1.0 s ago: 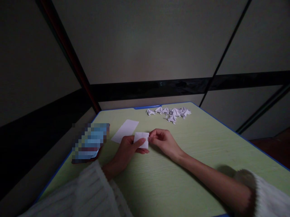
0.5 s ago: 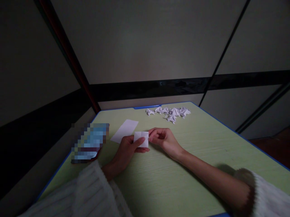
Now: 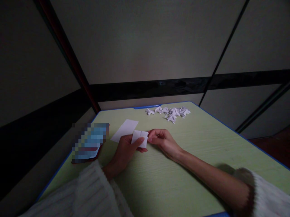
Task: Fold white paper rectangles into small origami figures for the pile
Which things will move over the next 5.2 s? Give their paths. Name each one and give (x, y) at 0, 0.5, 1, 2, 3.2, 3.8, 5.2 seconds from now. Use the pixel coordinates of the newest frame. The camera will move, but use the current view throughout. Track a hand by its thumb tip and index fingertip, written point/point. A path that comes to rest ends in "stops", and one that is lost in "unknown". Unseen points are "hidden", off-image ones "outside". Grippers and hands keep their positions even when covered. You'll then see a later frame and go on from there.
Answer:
partly folded white origami paper: (140, 139) (142, 141) (143, 141) (144, 144) (145, 147) (145, 146) (147, 151)
left hand: (144, 137)/(146, 142) (147, 140)/(147, 146) (147, 141)/(148, 142) (148, 143)/(149, 146) (148, 142)/(150, 147) (149, 143)/(149, 149) (151, 149)/(150, 153)
right hand: (147, 140)/(150, 140) (146, 141)/(151, 142) (147, 141)/(152, 143) (147, 144)/(152, 148) (150, 143)/(148, 143) (146, 142)/(150, 141) (146, 144)/(153, 149)

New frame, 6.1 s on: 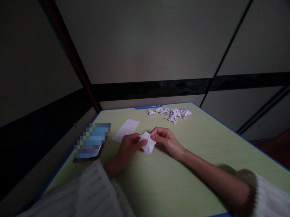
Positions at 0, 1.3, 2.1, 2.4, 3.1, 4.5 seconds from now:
partly folded white origami paper: (148, 142) (141, 135) (144, 143) (144, 142) (144, 144) (145, 144)
left hand: (149, 141)/(147, 143) (142, 134)/(144, 136) (147, 142)/(149, 144) (147, 138)/(148, 144) (148, 140)/(149, 144) (149, 141)/(149, 149)
right hand: (150, 136)/(153, 140) (150, 140)/(151, 132) (151, 140)/(150, 142) (153, 139)/(152, 131) (150, 143)/(148, 139) (149, 139)/(151, 140)

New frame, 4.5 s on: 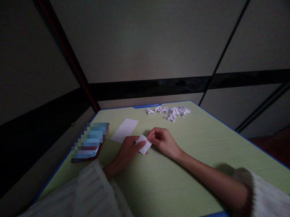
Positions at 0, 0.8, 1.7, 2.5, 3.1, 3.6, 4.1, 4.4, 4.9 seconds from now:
partly folded white origami paper: (143, 144) (144, 147) (141, 140) (142, 138) (141, 137) (141, 141) stops
left hand: (147, 141)/(148, 149) (149, 143)/(152, 149) (145, 137)/(145, 143) (147, 140)/(146, 141) (144, 137)/(146, 136) (146, 139)/(146, 143) (144, 136)/(145, 141) (145, 136)/(146, 140) (147, 141)/(147, 144)
right hand: (147, 138)/(149, 140) (147, 142)/(152, 148) (145, 144)/(150, 137) (144, 142)/(148, 137) (147, 140)/(144, 141) (148, 142)/(149, 141) (148, 139)/(151, 142) (148, 140)/(152, 142) (145, 140)/(149, 144)

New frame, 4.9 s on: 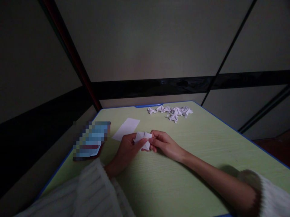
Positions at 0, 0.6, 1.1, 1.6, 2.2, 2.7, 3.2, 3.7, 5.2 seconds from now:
partly folded white origami paper: (143, 140) (146, 146) (148, 149) (152, 155) (149, 150) (151, 132) (146, 134) (147, 136) (148, 137)
left hand: (149, 140)/(149, 143) (150, 143)/(152, 146) (153, 147)/(154, 153) (158, 154)/(156, 158) (156, 148)/(155, 154) (145, 133)/(148, 137) (147, 137)/(148, 137) (149, 140)/(151, 139) (150, 142)/(150, 140)
right hand: (147, 140)/(152, 144) (149, 143)/(154, 147) (152, 145)/(156, 152) (149, 144)/(155, 153) (152, 148)/(158, 150) (155, 140)/(152, 142) (151, 142)/(149, 142) (150, 137)/(150, 139) (148, 141)/(152, 144)

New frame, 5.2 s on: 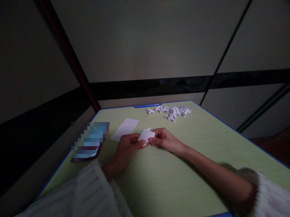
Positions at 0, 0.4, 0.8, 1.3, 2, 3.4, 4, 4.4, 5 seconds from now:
left hand: (149, 142)/(149, 140) (150, 143)/(146, 135) (149, 143)/(145, 134) (147, 140)/(146, 146) (148, 139)/(149, 141) (147, 140)/(145, 144) (146, 139)/(145, 139) (143, 138)/(144, 134) (143, 140)/(145, 138)
right hand: (146, 142)/(151, 144) (146, 143)/(151, 145) (146, 144)/(149, 145) (146, 147)/(150, 148) (147, 136)/(150, 146) (148, 137)/(152, 135) (146, 140)/(149, 138) (146, 136)/(150, 138) (149, 133)/(149, 137)

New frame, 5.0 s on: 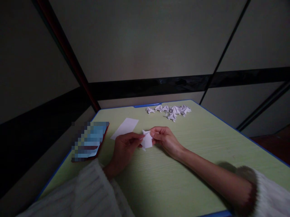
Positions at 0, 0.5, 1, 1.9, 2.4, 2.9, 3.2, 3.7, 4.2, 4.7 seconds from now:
left hand: (142, 139)/(145, 138) (141, 140)/(145, 140) (141, 141)/(146, 142) (141, 141)/(147, 142) (147, 139)/(145, 134) (148, 142)/(147, 148) (148, 141)/(146, 148) (149, 140)/(147, 146) (149, 139)/(147, 146) (147, 140)/(145, 149)
right hand: (148, 133)/(149, 137) (147, 135)/(147, 137) (147, 135)/(148, 139) (146, 136)/(147, 139) (150, 131)/(151, 135) (146, 134)/(150, 140) (146, 135)/(148, 142) (146, 134)/(149, 140) (146, 133)/(150, 140) (144, 138)/(145, 139)

